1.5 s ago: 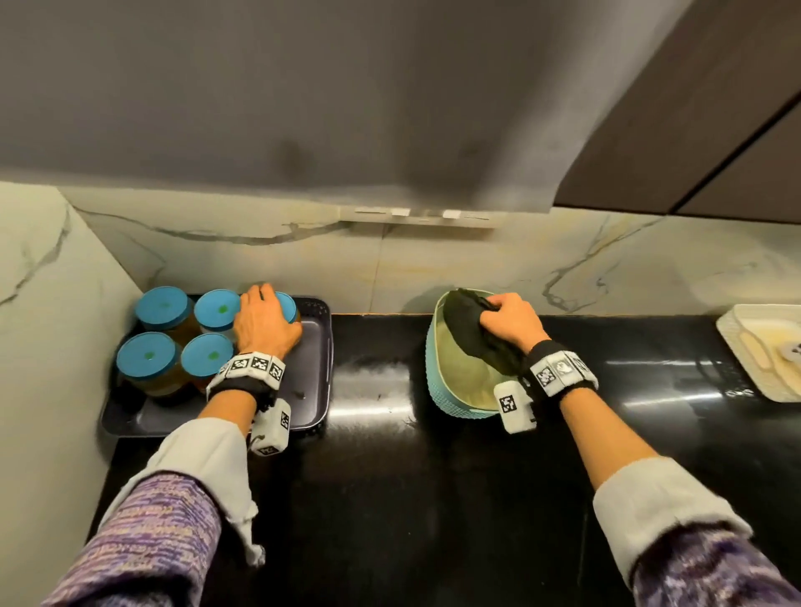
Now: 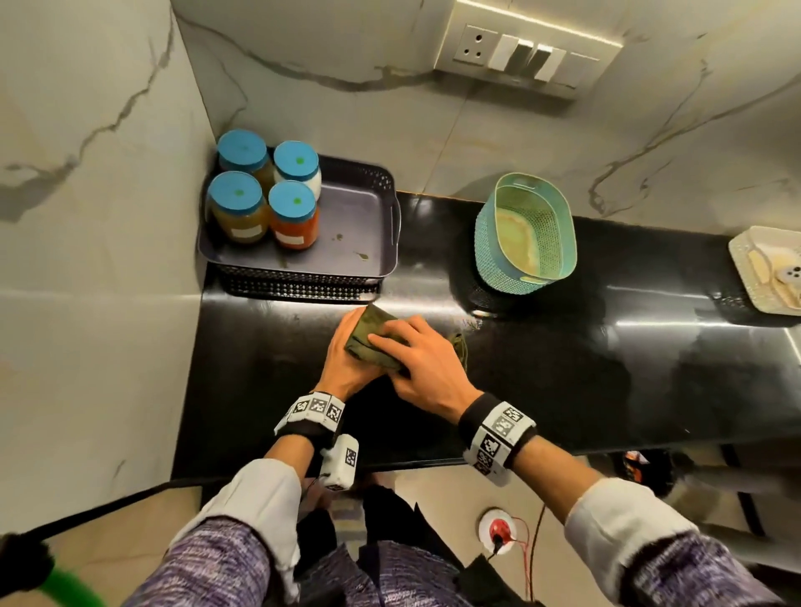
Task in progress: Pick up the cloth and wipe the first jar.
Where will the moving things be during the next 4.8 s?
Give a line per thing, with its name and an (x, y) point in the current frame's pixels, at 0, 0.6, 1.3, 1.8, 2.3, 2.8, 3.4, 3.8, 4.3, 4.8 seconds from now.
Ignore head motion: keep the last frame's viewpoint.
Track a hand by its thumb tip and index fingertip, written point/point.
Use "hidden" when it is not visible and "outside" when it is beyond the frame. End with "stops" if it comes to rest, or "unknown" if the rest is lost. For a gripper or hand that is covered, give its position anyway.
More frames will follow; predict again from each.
dark green cloth: (372, 335) (368, 318) (354, 322) (376, 296) (378, 329) (358, 323) (414, 293) (438, 280) (432, 287) (457, 264)
blue-lidded jar of yellow-orange contents: hidden (364, 337) (367, 334) (370, 332) (369, 330) (373, 322) (373, 330) (390, 310) (375, 309) (406, 316)
left hand: (398, 348)/(385, 317) (386, 340)/(382, 314) (375, 337)/(379, 322) (396, 345)/(381, 312) (386, 345)/(380, 314) (379, 338)/(378, 318) (395, 349)/(374, 311) (408, 308)/(384, 268) (388, 274)/(381, 241) (423, 277)/(393, 218)
right hand: (392, 370)/(373, 342) (370, 332)/(362, 312) (357, 341)/(354, 325) (379, 311)/(379, 303) (380, 339)/(379, 330) (363, 339)/(359, 328) (413, 302)/(417, 299) (421, 280)/(422, 267) (413, 285)/(398, 261) (445, 236)/(415, 224)

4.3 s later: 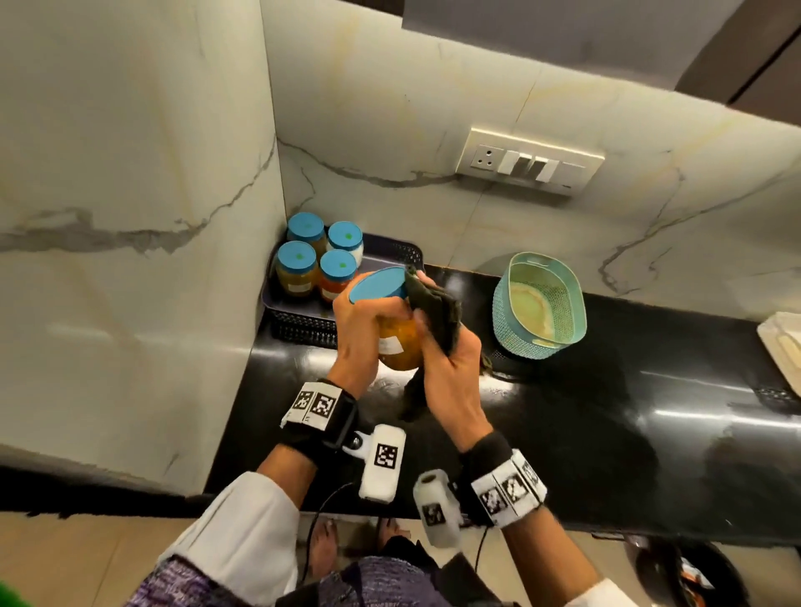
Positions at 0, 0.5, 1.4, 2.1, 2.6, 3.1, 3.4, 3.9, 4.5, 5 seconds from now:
dark green cloth: (436, 313) (453, 294) (450, 275) (453, 270) (456, 270) (454, 270) (455, 259) (460, 245) (448, 250) (462, 271)
blue-lidded jar of yellow-orange contents: (390, 319) (407, 311) (405, 304) (406, 293) (417, 293) (405, 277) (404, 275) (408, 275) (401, 267) (418, 271)
left hand: (407, 310)/(403, 286) (429, 306)/(412, 267) (425, 293)/(412, 267) (426, 278)/(414, 257) (431, 243)/(417, 245) (424, 229)/(411, 231) (420, 230)/(410, 230) (426, 228)/(411, 227) (424, 210)/(403, 224) (427, 218)/(411, 224)
right hand: (424, 316)/(415, 300) (448, 278)/(427, 271) (443, 267)/(421, 260) (443, 269)/(425, 259) (447, 258)/(432, 252) (445, 259)/(426, 252) (447, 246)/(425, 236) (450, 240)/(430, 231) (441, 247)/(429, 230) (451, 243)/(438, 238)

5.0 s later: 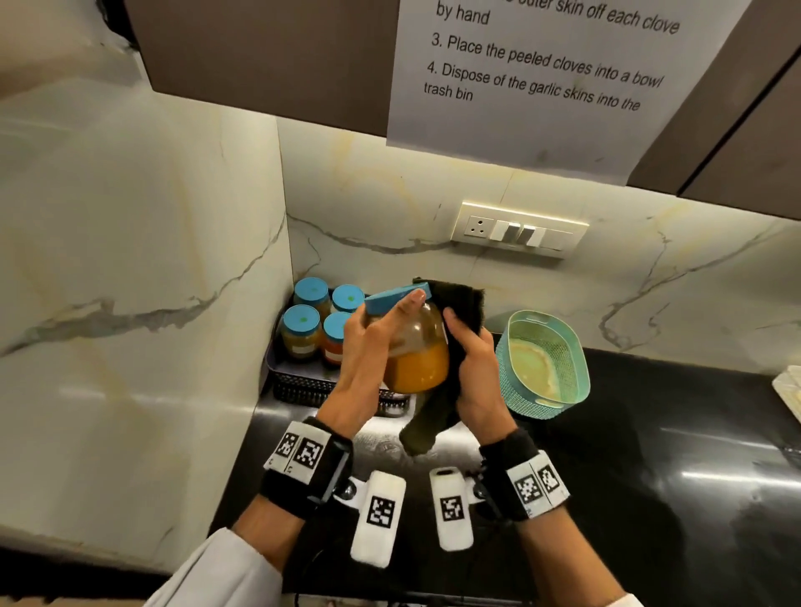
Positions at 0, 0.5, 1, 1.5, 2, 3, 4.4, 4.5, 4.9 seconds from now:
dark green cloth: (453, 338) (444, 318) (435, 319) (454, 331) (445, 322) (443, 319) (453, 342) (461, 334) (455, 317)
blue-lidded jar of yellow-orange contents: (411, 339) (401, 333) (389, 331) (412, 331) (400, 338) (399, 342) (408, 335) (421, 341) (409, 330)
left hand: (416, 292)/(404, 295) (426, 292)/(401, 289) (409, 288)/(393, 288) (418, 297)/(402, 290) (412, 299)/(397, 295) (411, 295)/(397, 299) (441, 293)/(397, 279) (445, 304)/(403, 280) (432, 283)/(393, 275)
right hand: (442, 312)/(430, 306) (437, 310)/(420, 298) (424, 314)/(410, 299) (444, 302)/(432, 294) (433, 309)/(418, 293) (434, 315)/(418, 298) (437, 333)/(438, 299) (453, 305)/(441, 293) (442, 308)/(435, 283)

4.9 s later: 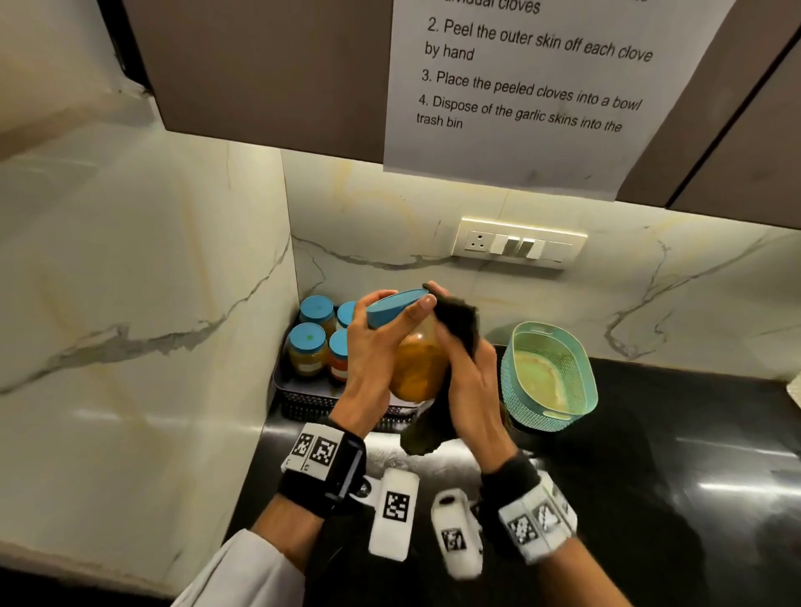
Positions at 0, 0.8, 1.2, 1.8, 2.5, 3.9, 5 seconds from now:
dark green cloth: (456, 332) (447, 339) (444, 340) (423, 358) (436, 329) (472, 350) (461, 332)
blue-lidded jar of yellow-orange contents: (412, 345) (404, 343) (403, 341) (389, 348) (396, 332) (431, 309) (421, 303)
left hand: (432, 300)/(395, 292) (422, 302)/(420, 306) (420, 302)/(409, 298) (415, 290)/(411, 308) (409, 271)/(415, 283) (430, 275)/(410, 275) (434, 287)/(404, 271)
right hand: (443, 323)/(436, 299) (439, 336)/(435, 305) (434, 334)/(429, 301) (410, 353)/(413, 308) (422, 330)/(416, 289) (477, 301)/(464, 279) (482, 285)/(456, 268)

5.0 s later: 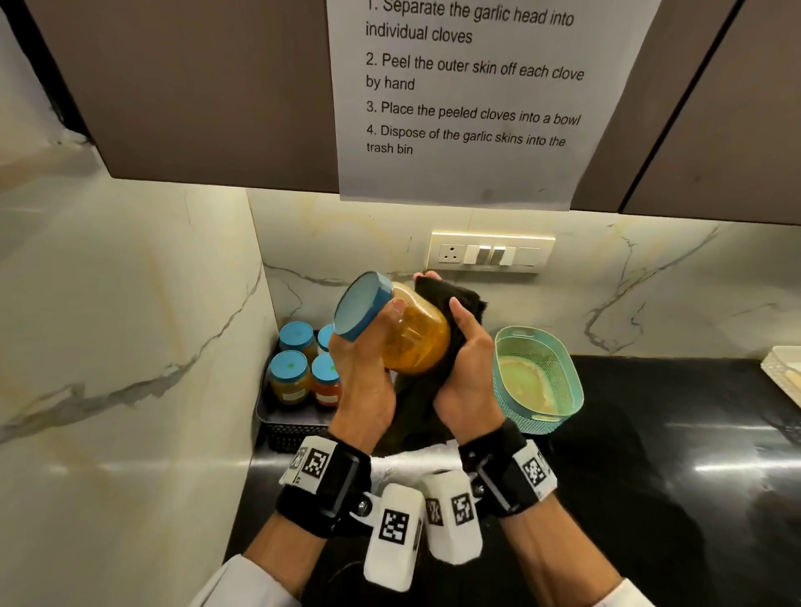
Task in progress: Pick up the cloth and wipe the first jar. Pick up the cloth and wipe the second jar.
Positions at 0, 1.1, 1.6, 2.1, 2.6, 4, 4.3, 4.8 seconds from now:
dark green cloth: (438, 350) (387, 439) (414, 453) (436, 449) (475, 437) (560, 425) (541, 412) (447, 410)
blue-lidded jar of yellow-orange contents: (394, 325) (374, 339) (405, 368) (428, 367) (452, 379) (471, 355) stops
left hand: (404, 310)/(376, 294) (395, 342)/(353, 302) (427, 374)/(387, 331) (443, 382)/(404, 328) (452, 374)/(438, 342) (470, 359)/(482, 336) (463, 360)/(471, 329) (357, 378)/(339, 357)
right hand: (453, 302)/(426, 287) (414, 366)/(377, 364) (437, 348)/(400, 347) (458, 363)/(423, 362) (495, 368)/(469, 364) (551, 387)/(542, 384) (533, 376)/(524, 376) (436, 376)/(426, 377)

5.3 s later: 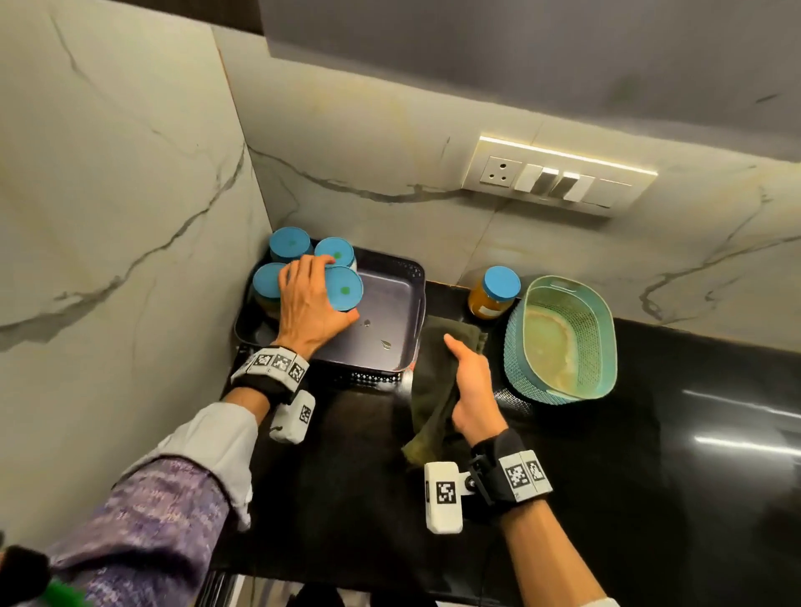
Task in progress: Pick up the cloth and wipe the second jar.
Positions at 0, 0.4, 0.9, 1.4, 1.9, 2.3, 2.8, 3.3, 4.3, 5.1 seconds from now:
dark green cloth: (433, 386) (425, 381) (348, 430) (347, 426) (347, 450) (356, 445) (375, 437) (399, 428) (377, 390) (401, 351)
blue-lidded jar of red contents: (340, 294) (372, 402) (365, 416) (366, 412) (359, 413) (353, 413) (364, 413) (371, 401) (344, 371) (351, 371)
left hand: (355, 315)/(332, 273) (381, 433)/(358, 378) (368, 433)/(363, 394) (367, 429)/(362, 392) (352, 414)/(358, 403) (359, 415)/(359, 392) (373, 421)/(366, 390) (382, 420)/(369, 386) (354, 343)/(357, 328) (355, 343)/(351, 322)
right hand: (444, 340)/(433, 339) (421, 386)/(418, 377) (361, 452)/(343, 434) (357, 451)/(337, 433) (339, 424)/(324, 410) (349, 411)/(335, 397) (377, 414)/(362, 395) (391, 384)/(391, 380) (352, 376)/(363, 323) (375, 335)/(359, 304)

